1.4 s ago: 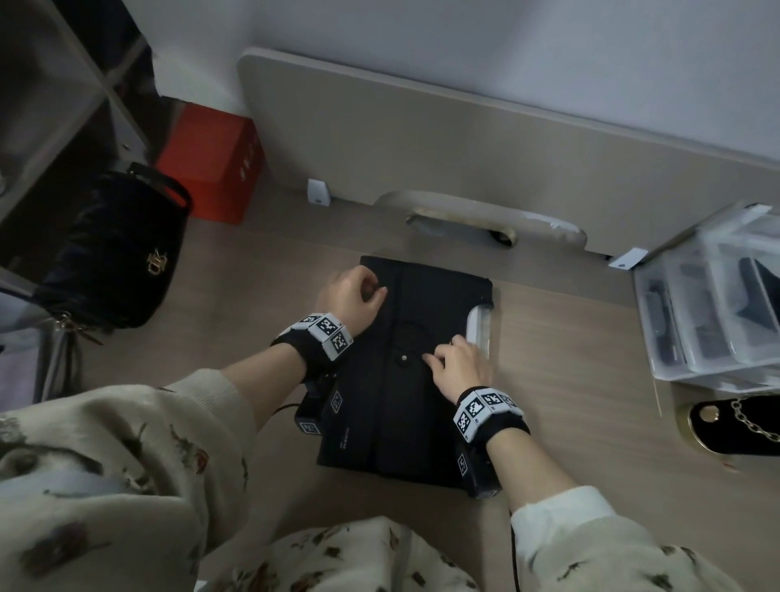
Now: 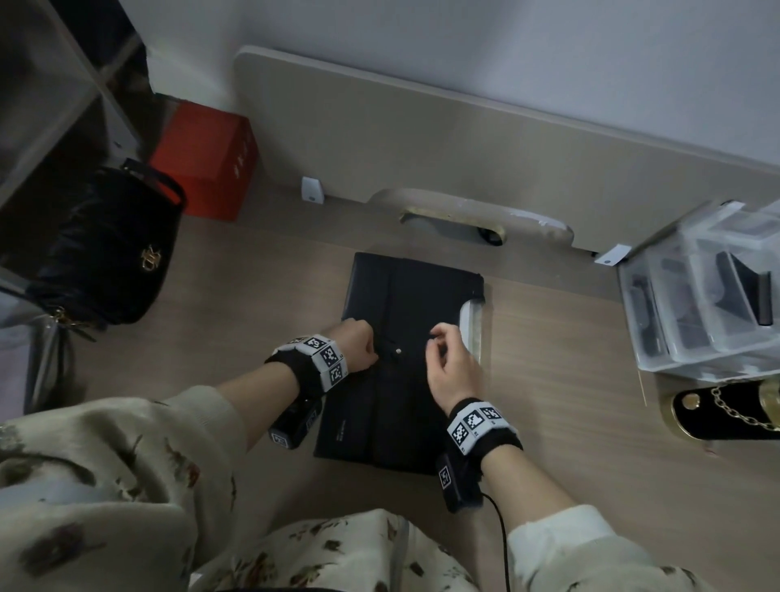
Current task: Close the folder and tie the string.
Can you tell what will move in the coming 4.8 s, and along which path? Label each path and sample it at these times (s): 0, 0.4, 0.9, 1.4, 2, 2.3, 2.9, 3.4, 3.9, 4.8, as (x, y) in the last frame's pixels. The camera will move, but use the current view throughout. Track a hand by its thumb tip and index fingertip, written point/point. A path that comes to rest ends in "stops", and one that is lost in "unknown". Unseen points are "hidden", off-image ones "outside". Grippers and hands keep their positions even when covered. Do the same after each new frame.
thin black folder string: (402, 347) (381, 343) (370, 328) (377, 320) (409, 353) (407, 362) (397, 366) (391, 354) (383, 343) (405, 333)
left hand: (374, 354)/(365, 358) (360, 332)/(355, 335) (346, 290)/(337, 289) (356, 279)/(356, 289) (386, 338)/(382, 345) (392, 360)/(389, 367) (393, 364)/(385, 374) (376, 365)/(363, 368) (364, 337)/(358, 338) (413, 314)/(406, 322)
right hand: (431, 342)/(429, 334) (395, 348)/(397, 345) (386, 354)/(385, 343) (389, 325)/(390, 326) (434, 341)/(439, 346) (419, 373)/(425, 378) (390, 380)/(391, 384) (404, 352)/(396, 344) (400, 357)/(393, 348) (409, 344)/(398, 333)

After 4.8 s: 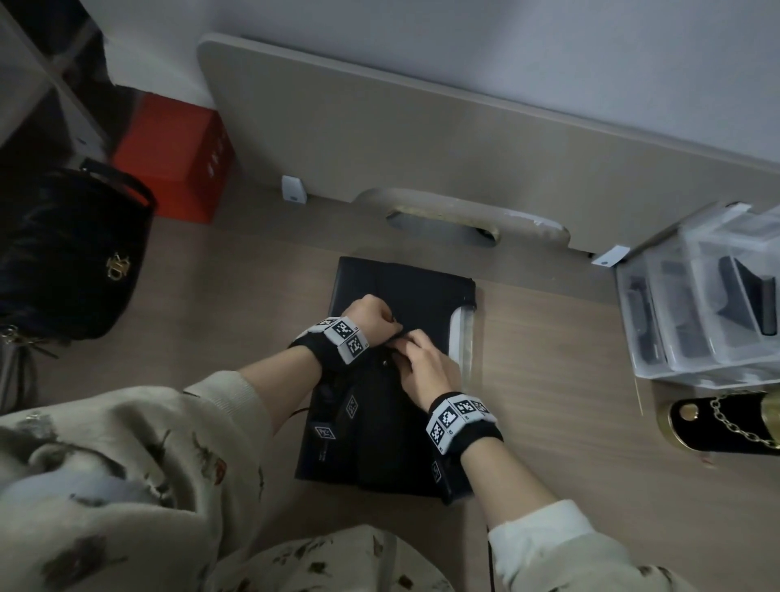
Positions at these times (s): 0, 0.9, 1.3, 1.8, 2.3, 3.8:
thin black folder string: (392, 344) (386, 366) (380, 373) (378, 390) (368, 374) (382, 357)
left hand: (401, 323)/(393, 332) (352, 328)/(348, 333) (356, 346)/(351, 352) (379, 389)/(369, 399) (326, 378)/(319, 388) (332, 325)/(336, 330)
right hand: (396, 356)/(385, 344) (416, 388)/(421, 404) (387, 411)/(392, 423) (346, 432)/(344, 443) (398, 384)/(391, 389) (426, 357)/(428, 366)

